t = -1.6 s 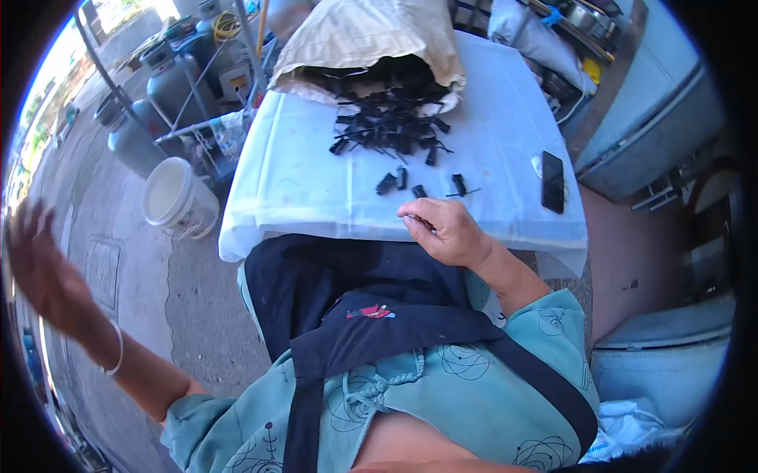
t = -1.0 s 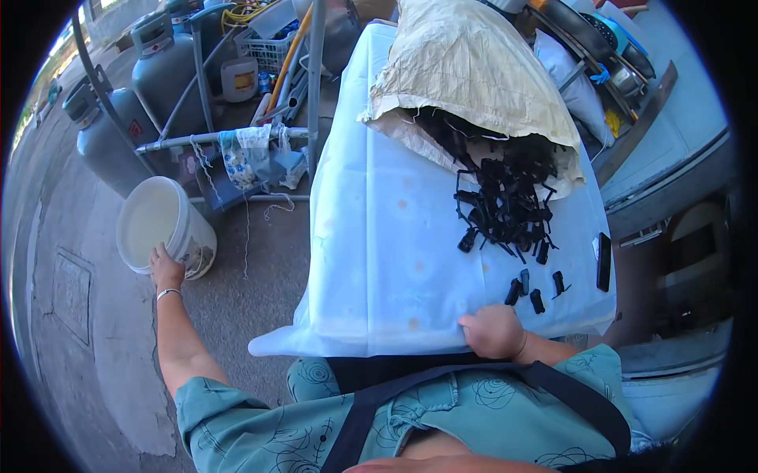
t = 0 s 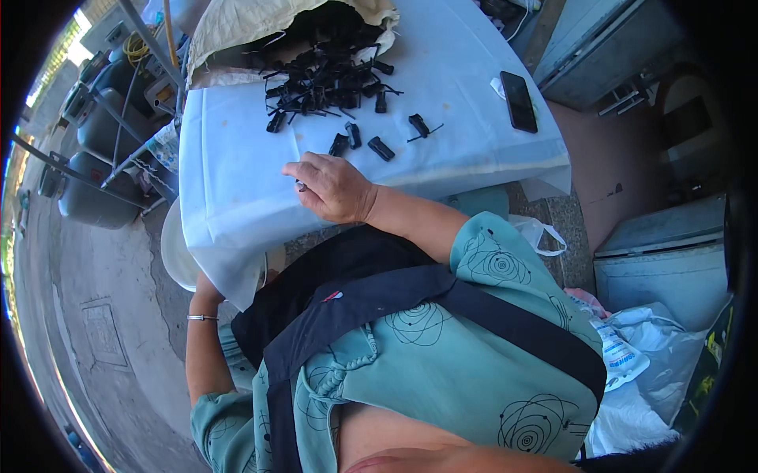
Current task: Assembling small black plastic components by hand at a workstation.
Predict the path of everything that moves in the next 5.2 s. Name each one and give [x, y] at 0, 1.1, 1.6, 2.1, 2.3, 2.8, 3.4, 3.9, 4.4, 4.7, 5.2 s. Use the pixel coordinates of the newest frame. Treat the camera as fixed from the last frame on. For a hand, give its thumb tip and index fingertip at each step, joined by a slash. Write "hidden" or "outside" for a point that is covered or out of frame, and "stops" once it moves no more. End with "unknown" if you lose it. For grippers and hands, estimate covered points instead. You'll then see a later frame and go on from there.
white plastic bucket: [189, 251] [404, 231] stops
small metal trimming tool: [298, 186] hidden hidden hidden [405, 162] [382, 173] [378, 163] [376, 164] [392, 156] [392, 158] [373, 173]
black plastic clip: [380, 148] [380, 148] [380, 148] [380, 148] [380, 148] [365, 158] [372, 162] [376, 163] [363, 163] [356, 161] [365, 175]

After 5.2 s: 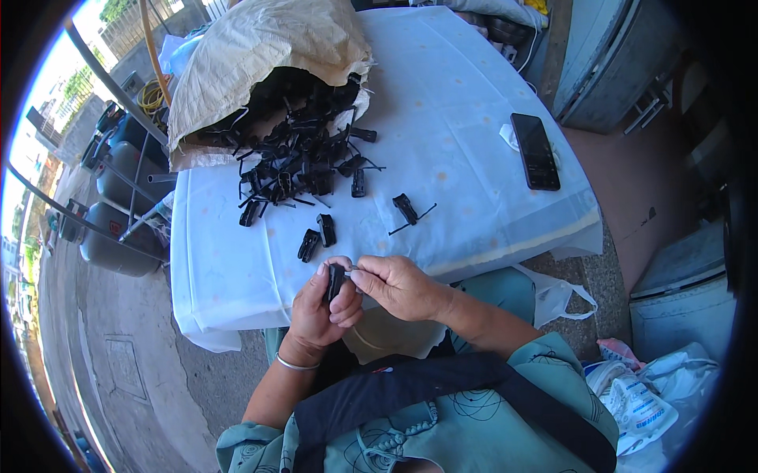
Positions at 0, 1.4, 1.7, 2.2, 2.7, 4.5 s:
small metal trimming tool: [351, 272] [357, 264] [354, 264] [350, 261] [358, 264] [371, 251]
black plastic clip: [334, 281] [386, 313] stops
black plastic clip: [308, 245] [326, 263] [345, 264] [345, 266] [335, 272] hidden
left hand: [318, 264]/[346, 264] [321, 263]/[325, 240] [344, 276]/[351, 248] [342, 274]/[346, 249] [321, 258]/[338, 252] [333, 238]/[317, 220]
right hand: [355, 275]/[365, 285] [360, 267]/[370, 272] [353, 273]/[361, 282] [352, 268]/[361, 276] [362, 267]/[368, 273] [375, 248]/[389, 259]

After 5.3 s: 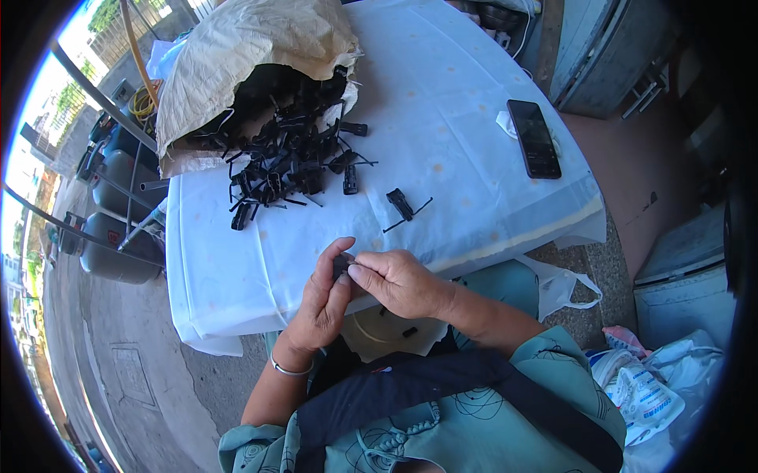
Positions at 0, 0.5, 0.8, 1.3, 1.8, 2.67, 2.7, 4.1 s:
black plastic clip: [341, 266] [344, 266] [333, 266] [334, 275] [337, 278] [338, 278] [340, 277] [400, 308]
black plastic clip: [400, 203] [400, 203] [400, 203] [400, 203] [400, 203] [400, 203] [400, 203] [351, 258]
left hand: [344, 278]/[349, 242] [347, 275]/[348, 243] [337, 270]/[339, 252] [312, 245]/[339, 251] [318, 250]/[345, 257] [323, 255]/[347, 260] [323, 255]/[347, 261] [356, 270]/[353, 236]
right hand: [353, 269]/[363, 279] [351, 267]/[355, 272] [362, 266]/[366, 271] [354, 270]/[354, 283] [351, 268]/[358, 285] [351, 268]/[359, 283] [352, 266]/[360, 280] [366, 258]/[377, 264]

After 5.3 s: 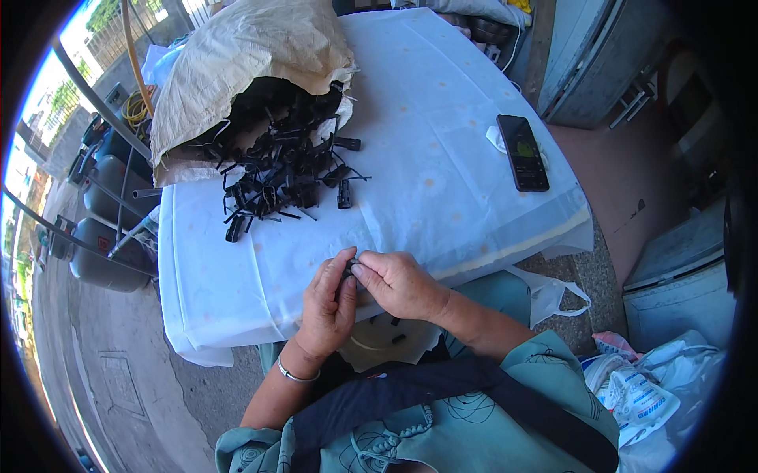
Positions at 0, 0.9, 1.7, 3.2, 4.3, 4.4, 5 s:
small metal trimming tool: [355, 263] [359, 278] [346, 274] [374, 255] [364, 242] [365, 246] [371, 259]
black plastic clip: [349, 268] [337, 284] [334, 280] hidden hidden hidden hidden
black plastic clip: [343, 194] [343, 194] [343, 194] [356, 242] [356, 252] [353, 249] [354, 257]
left hand: [350, 280]/[350, 249] [343, 294]/[351, 266] [343, 286]/[344, 273] [356, 260]/[352, 239] [359, 263]/[355, 241] [357, 261]/[347, 239] [343, 263]/[350, 242]
right hand: [357, 267]/[368, 273] [347, 284]/[351, 275] [347, 279]/[357, 282] [357, 262]/[370, 254] [364, 248]/[376, 258] [365, 248]/[376, 258] [356, 270]/[366, 266]

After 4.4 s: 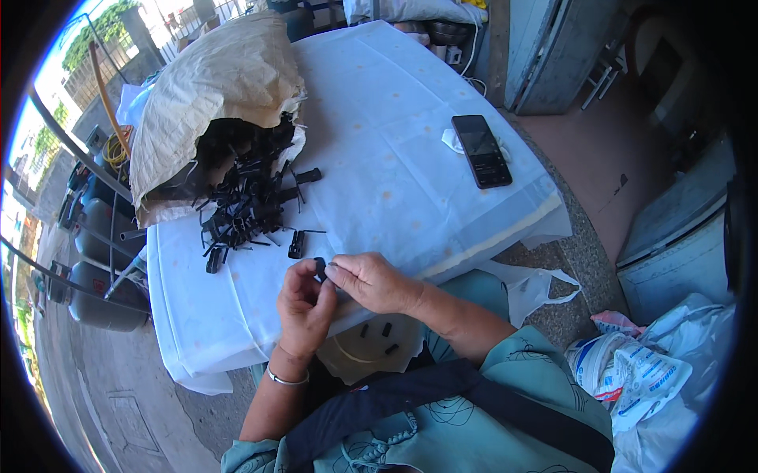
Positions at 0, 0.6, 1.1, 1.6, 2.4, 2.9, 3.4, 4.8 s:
small metal trimming tool: [330, 266] [337, 277] [326, 273] [323, 280] [337, 284] [338, 284] [349, 287] [326, 269]
black plastic clip: [319, 270] [318, 278] [306, 278] [313, 287] hidden hidden hidden hidden
black plastic clip: [297, 244] [297, 244] [297, 244] [297, 244] [305, 266] [320, 268] [319, 266] [315, 275]
left hand: [327, 280]/[314, 261] [312, 284]/[316, 263] [312, 285]/[310, 270] [323, 290]/[319, 276] [288, 256]/[292, 263] [303, 271]/[303, 273] [322, 282]/[321, 251] [322, 285]/[315, 267]
right hand: [330, 268]/[342, 276] [324, 289]/[334, 285] [326, 282]/[334, 285] [323, 285]/[337, 290] [332, 284]/[335, 271] [332, 285]/[337, 279] [347, 292]/[344, 283] [324, 275]/[331, 288]

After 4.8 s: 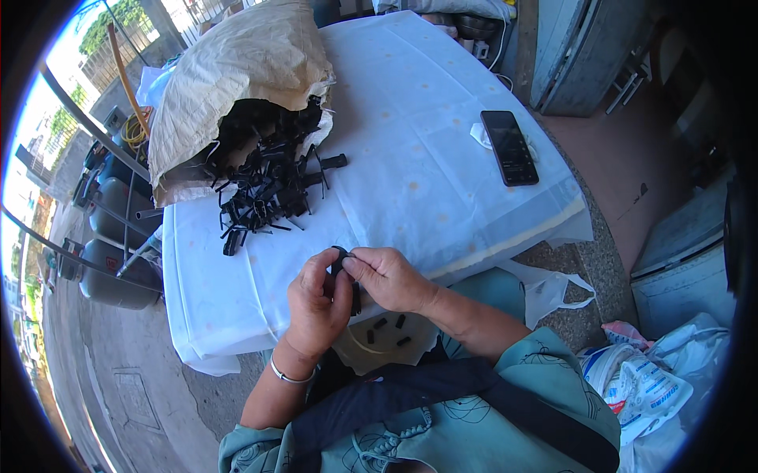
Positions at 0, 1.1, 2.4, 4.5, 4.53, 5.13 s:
small metal trimming tool: [348, 257] [349, 267] [354, 249] [355, 271] [363, 271] [348, 269]
black plastic clip: hidden hidden hidden [313, 263] [312, 260] [325, 274]
left hand: [343, 272]/[337, 253] [340, 279]/[340, 261] [335, 248]/[332, 221] [323, 269]/[316, 246] [320, 267]/[316, 244] [336, 282]/[338, 264]
right hand: [345, 262]/[351, 276] [349, 270]/[359, 275] [355, 244]/[352, 225] [354, 275]/[357, 273] [355, 278]/[358, 275] [349, 275]/[360, 279]

